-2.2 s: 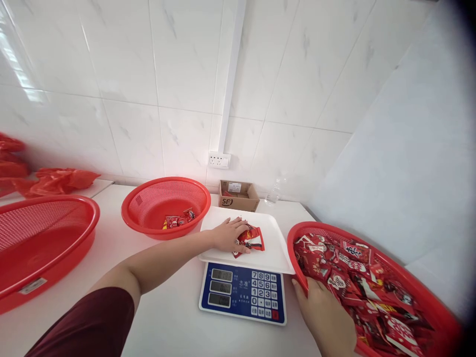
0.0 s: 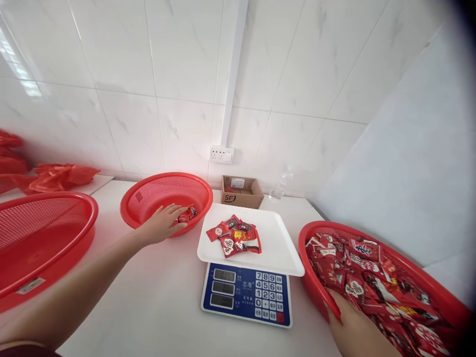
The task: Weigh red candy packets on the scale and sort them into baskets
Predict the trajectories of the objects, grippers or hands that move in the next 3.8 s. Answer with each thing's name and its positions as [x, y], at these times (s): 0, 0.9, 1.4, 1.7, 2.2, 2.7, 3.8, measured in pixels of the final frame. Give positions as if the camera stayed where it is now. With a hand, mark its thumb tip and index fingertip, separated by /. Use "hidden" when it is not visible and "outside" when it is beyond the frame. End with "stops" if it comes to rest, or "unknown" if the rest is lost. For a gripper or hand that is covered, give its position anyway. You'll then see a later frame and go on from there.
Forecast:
bunch of red candy packets: [235, 236] [235, 236] [239, 237] [239, 238] [241, 237] [244, 231] [248, 228]
large red basket full of candy packets: [379, 289] [378, 288] [386, 292] [385, 293] [386, 293] [388, 293] [391, 295]
left hand: [188, 221]/[189, 209] [194, 226]/[198, 222] [222, 241]/[225, 238] [229, 250]/[233, 236] [242, 269]/[242, 229] [249, 249]/[252, 221] [251, 243]/[250, 226]

